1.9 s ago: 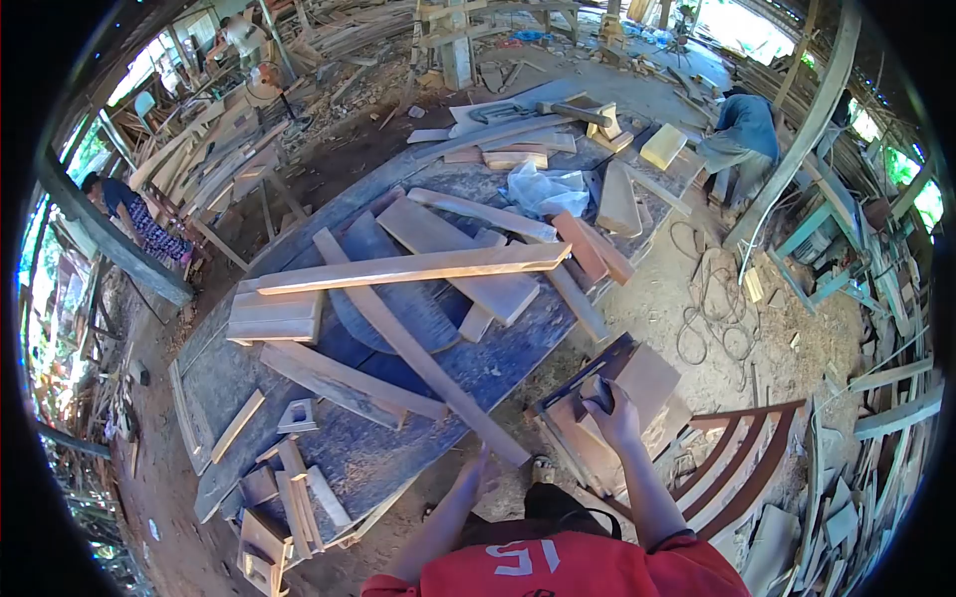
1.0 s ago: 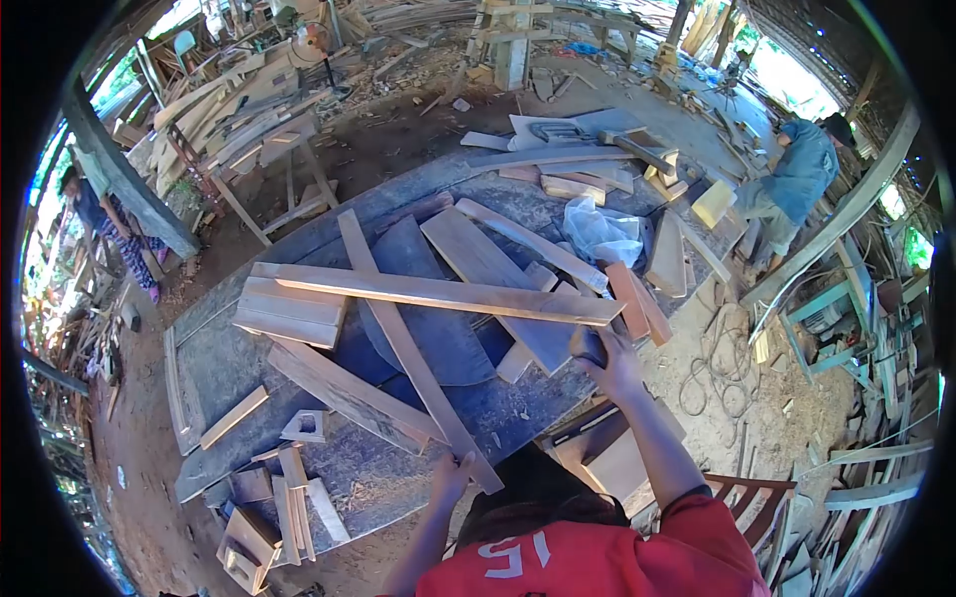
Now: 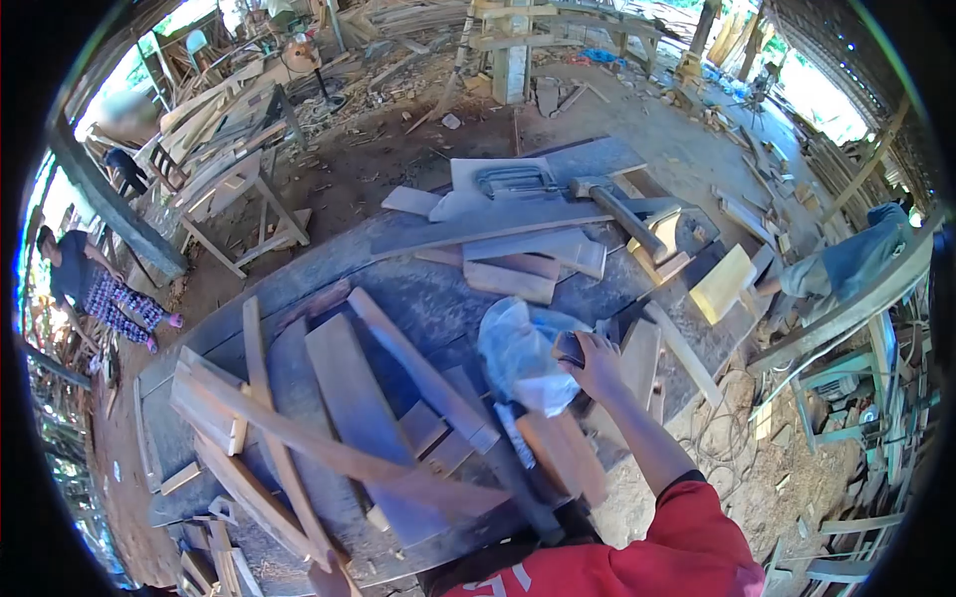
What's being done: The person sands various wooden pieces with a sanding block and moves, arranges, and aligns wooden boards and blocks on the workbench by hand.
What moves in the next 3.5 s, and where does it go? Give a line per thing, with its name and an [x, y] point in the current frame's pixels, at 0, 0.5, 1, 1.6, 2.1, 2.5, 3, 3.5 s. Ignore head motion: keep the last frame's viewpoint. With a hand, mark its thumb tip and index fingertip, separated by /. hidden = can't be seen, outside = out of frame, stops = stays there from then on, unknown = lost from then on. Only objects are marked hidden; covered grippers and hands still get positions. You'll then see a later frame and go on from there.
small dark sanding block: [571, 349] [594, 310] [572, 318] stops
left hand: [332, 550]/[318, 555] [413, 475]/[350, 475] [407, 474]/[341, 477] [453, 474]/[389, 492] [598, 447]/[543, 447] [599, 442]/[538, 447] unknown
right hand: [561, 365]/[578, 330] [588, 325]/[603, 295] [569, 335]/[577, 303] [570, 336]/[577, 303] [570, 342]/[574, 302] [571, 347]/[567, 307] stops

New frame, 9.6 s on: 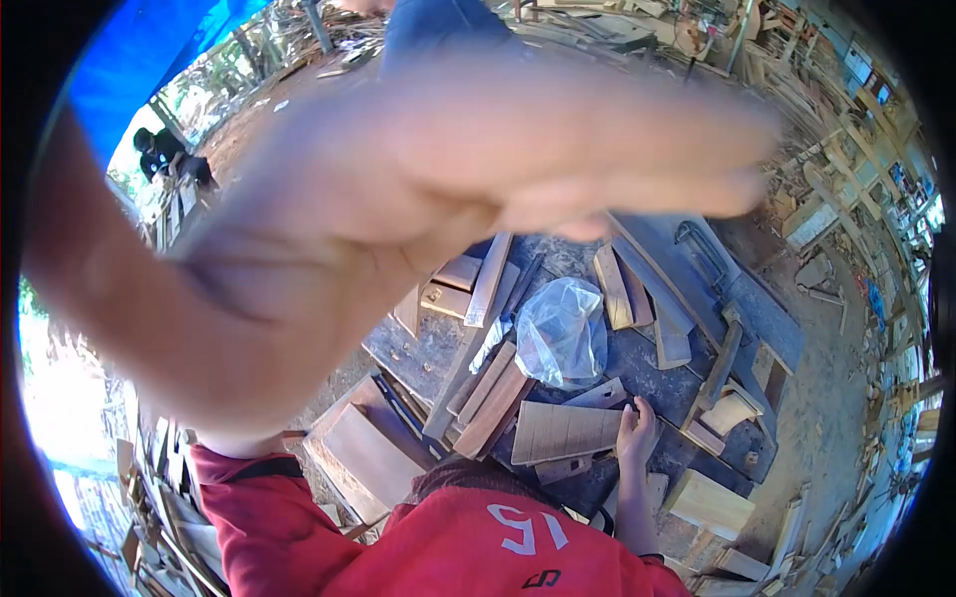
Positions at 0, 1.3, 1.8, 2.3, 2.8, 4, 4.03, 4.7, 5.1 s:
small dark sanding block: [633, 413] [660, 445] [658, 440] [656, 437] hidden [650, 438] stops
right hand: [631, 407]/[639, 399] [654, 452]/[664, 437] [655, 446]/[665, 430] [653, 444]/[663, 430] unknown

